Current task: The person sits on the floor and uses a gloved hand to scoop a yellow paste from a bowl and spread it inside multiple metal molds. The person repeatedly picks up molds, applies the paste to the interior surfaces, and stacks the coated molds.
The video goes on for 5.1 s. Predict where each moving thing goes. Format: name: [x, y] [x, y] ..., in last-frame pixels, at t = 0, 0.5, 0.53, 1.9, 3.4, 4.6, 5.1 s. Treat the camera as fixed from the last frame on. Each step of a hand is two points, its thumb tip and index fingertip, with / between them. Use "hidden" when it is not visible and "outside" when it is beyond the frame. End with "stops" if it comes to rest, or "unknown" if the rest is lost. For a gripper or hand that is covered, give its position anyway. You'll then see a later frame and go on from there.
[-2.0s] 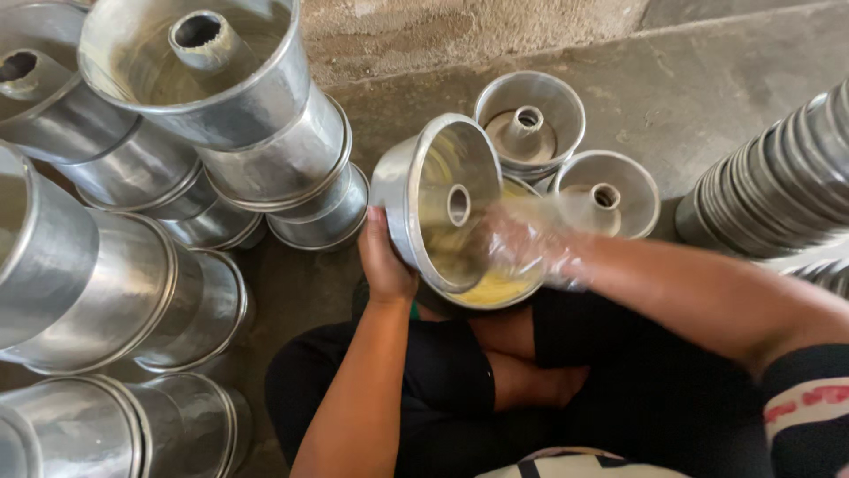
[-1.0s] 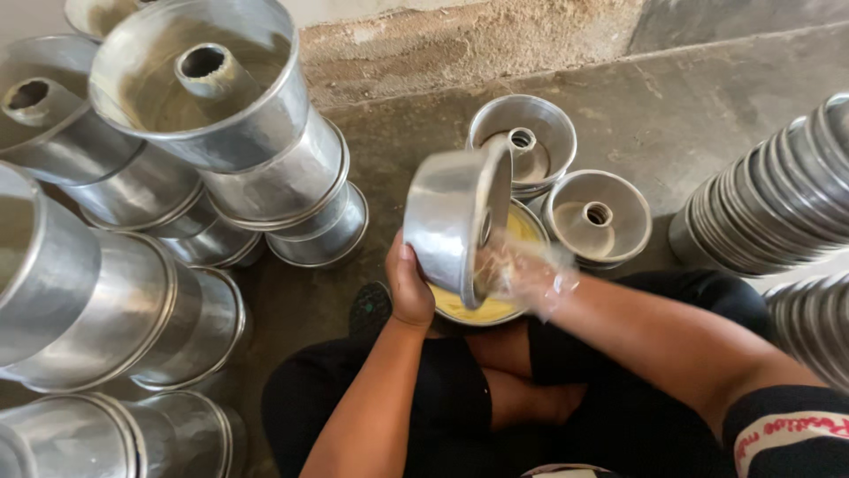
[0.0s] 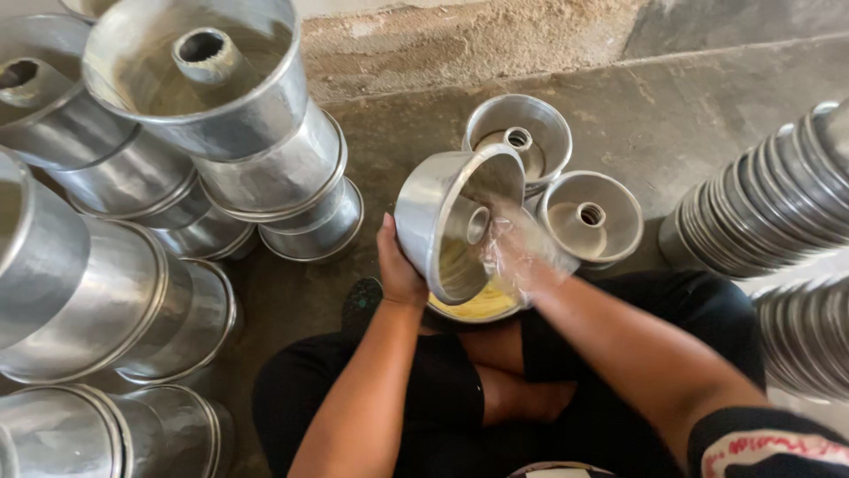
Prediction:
aluminum tube cake mold: [459, 223] [455, 214] [455, 214] [482, 215] [464, 236] [440, 186] [405, 110]
yellow greasing sponge: [466, 241] [468, 205] [474, 194] hidden [453, 250] [473, 192] [420, 117]
left hand: [384, 220]/[419, 204] [385, 216]/[416, 199] [386, 216]/[418, 200] [426, 220]/[462, 207] [390, 211]/[424, 203] [369, 212]/[398, 192] [397, 200]/[383, 189]
right hand: [472, 212]/[459, 197] [496, 207]/[471, 193] [491, 201]/[468, 186] [464, 178]/[454, 170] [447, 246]/[428, 236] [471, 210]/[464, 189] [421, 148]/[421, 119]

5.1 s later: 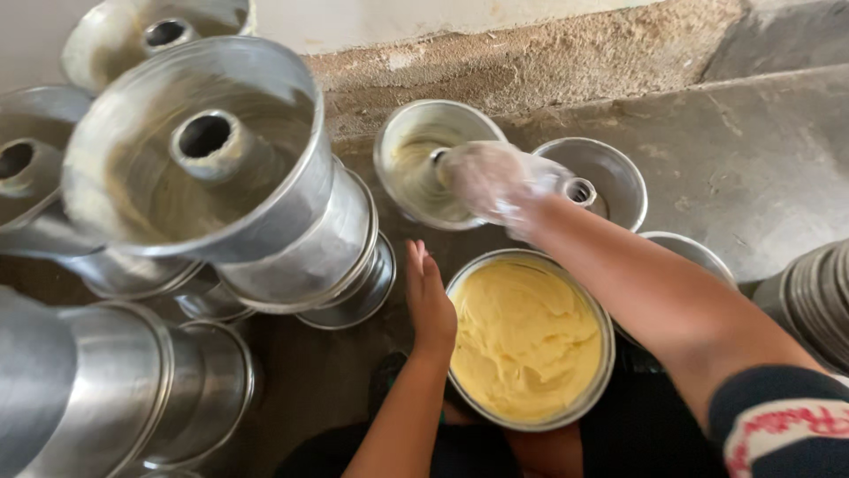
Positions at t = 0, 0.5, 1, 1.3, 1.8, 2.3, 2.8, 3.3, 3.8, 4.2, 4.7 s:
aluminum tube cake mold: [438, 163] [401, 182] [402, 189] stops
aluminum tube cake mold: [586, 189] [586, 189] [586, 189] [572, 193] [578, 186] [494, 299] [548, 337] [506, 311] [541, 331] [561, 321] [526, 316]
yellow greasing sponge: [454, 169] [436, 170] [421, 171] [560, 192] [582, 199] [536, 273] hidden hidden hidden hidden hidden
left hand: [427, 261]/[411, 242] [434, 266]/[429, 250] [431, 262]/[430, 246] [436, 259]/[445, 247] [435, 270]/[438, 254] [453, 289]/[457, 276] [546, 379]/[516, 323] [504, 325]/[497, 298] [446, 292]/[501, 289] [546, 386]/[520, 318] [517, 333]/[511, 309]
right hand: [455, 203]/[454, 170] [433, 222]/[411, 194] [434, 190]/[434, 193] [568, 186]/[566, 179] [590, 192]/[583, 178] [547, 290]/[537, 261] [527, 282]/[502, 260] [497, 343]/[487, 314] [531, 304]/[508, 285] [555, 268]/[531, 251] [519, 316]/[503, 295]

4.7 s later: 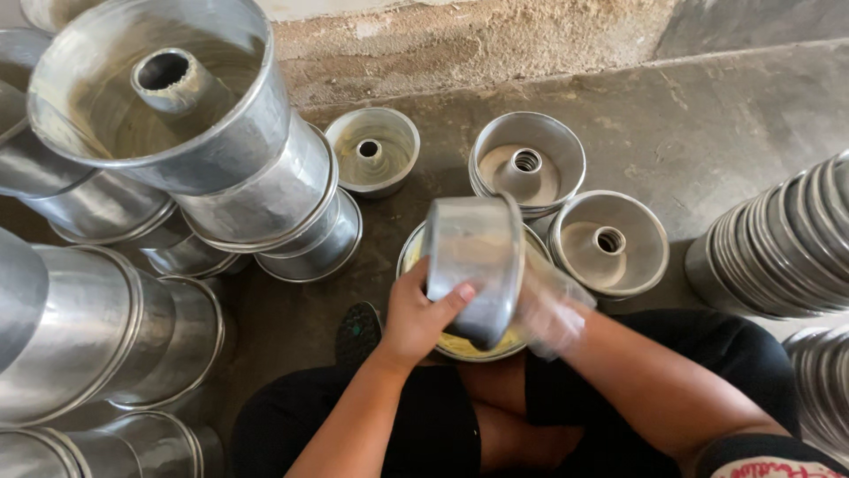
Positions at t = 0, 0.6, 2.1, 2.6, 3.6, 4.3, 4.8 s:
aluminum tube cake mold: [475, 268] [409, 232] [426, 235] [439, 247] [446, 258] [476, 265] [461, 262]
left hand: [465, 283]/[464, 264] [305, 247]/[353, 210] [359, 244]/[391, 227] [355, 245]/[393, 224] [411, 254]/[435, 247] [468, 289]/[467, 264] [402, 254]/[436, 246]
right hand: [471, 270]/[459, 253] [488, 250]/[475, 240] [421, 326]/[402, 295] [446, 286]/[427, 259] [432, 272]/[411, 249] [459, 283]/[435, 269] [479, 250]/[450, 235]

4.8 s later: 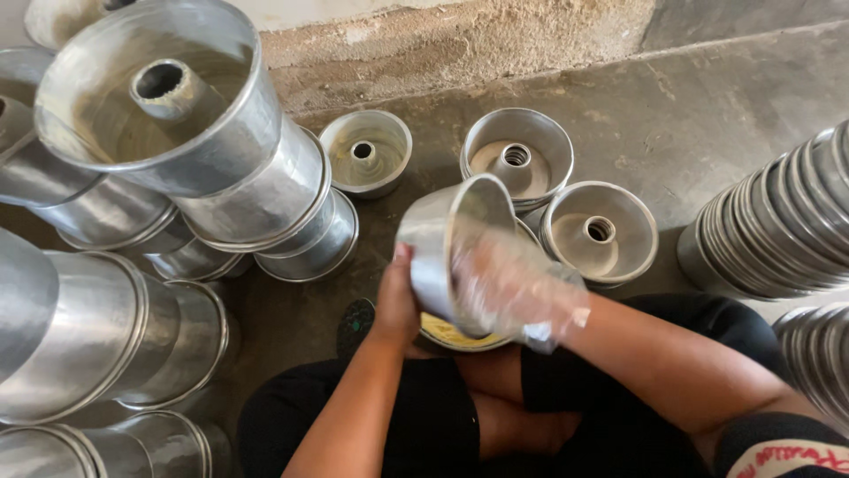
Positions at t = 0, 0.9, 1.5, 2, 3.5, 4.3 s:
aluminum tube cake mold: [458, 252] [423, 239] [432, 176] [369, 115] [355, 134] [355, 134]
yellow greasing sponge: hidden [448, 275] [494, 152] [468, 129] [527, 157] [514, 168]
left hand: [400, 246]/[433, 238] [372, 250]/[397, 230] [457, 222]/[420, 182] [408, 146]/[377, 109] [475, 179]/[466, 179] [466, 174]/[462, 171]
right hand: [471, 236]/[444, 223] [480, 195]/[447, 193] [514, 184]/[491, 149] [475, 131]/[465, 130] [534, 168]/[531, 158] [534, 199]/[529, 192]

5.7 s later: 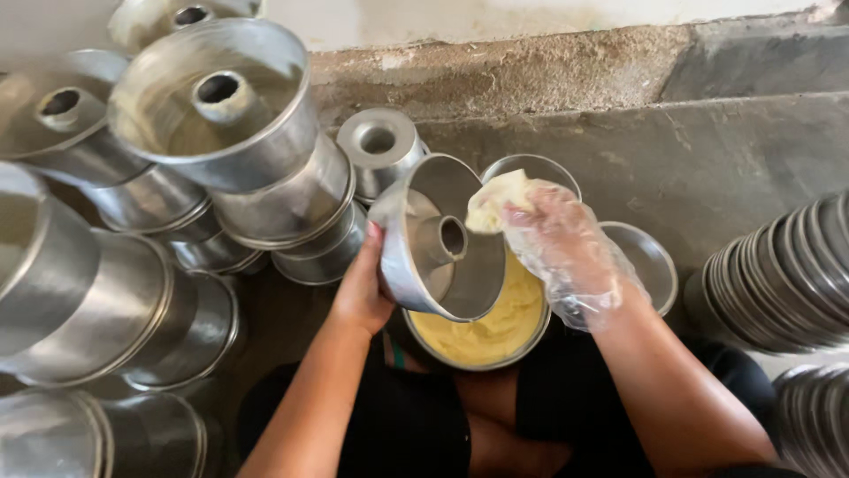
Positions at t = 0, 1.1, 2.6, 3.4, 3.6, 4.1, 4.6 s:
aluminum tube cake mold: [440, 238] [450, 279] [414, 252] [427, 274] [429, 284] [435, 267] [465, 307]
yellow greasing sponge: [496, 200] [477, 274] [482, 273] [454, 313] [447, 324] [455, 291] [465, 255]
left hand: [369, 227]/[402, 218] [435, 278]/[439, 257] [356, 260]/[387, 239] [389, 278]/[410, 260] [374, 272]/[407, 261] [430, 286]/[429, 255] [404, 262]/[442, 260]
right hand: [506, 215]/[494, 214] [461, 245]/[442, 246] [509, 271]/[496, 259] [438, 297]/[431, 291] [436, 346]/[428, 344] [454, 315]/[444, 308] [490, 266]/[477, 265]

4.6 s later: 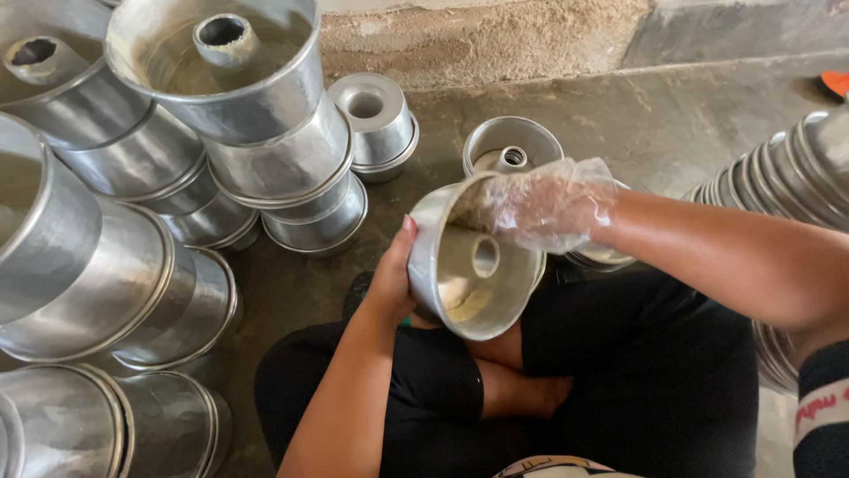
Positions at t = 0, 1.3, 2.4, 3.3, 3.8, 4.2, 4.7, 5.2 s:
aluminum tube cake mold: [474, 256] [451, 232] [471, 214] [463, 267] [458, 223] [460, 243] [470, 237] [451, 211]
yellow greasing sponge: [468, 208] [468, 184] hidden [463, 221] hidden hidden hidden [445, 248]
left hand: [408, 220]/[442, 219] [384, 214]/[419, 209] [463, 262]/[454, 222] [405, 222]/[437, 230] [409, 249]/[438, 222] [426, 237]/[429, 227] [410, 230]/[426, 210] [369, 219]/[411, 201]
right hand: [494, 217]/[480, 218] [491, 199]/[477, 191] [485, 234]/[470, 221] [478, 244]/[452, 221] [476, 260]/[461, 235] [466, 253]/[461, 237] [479, 218]/[474, 215] [473, 266]/[454, 240]

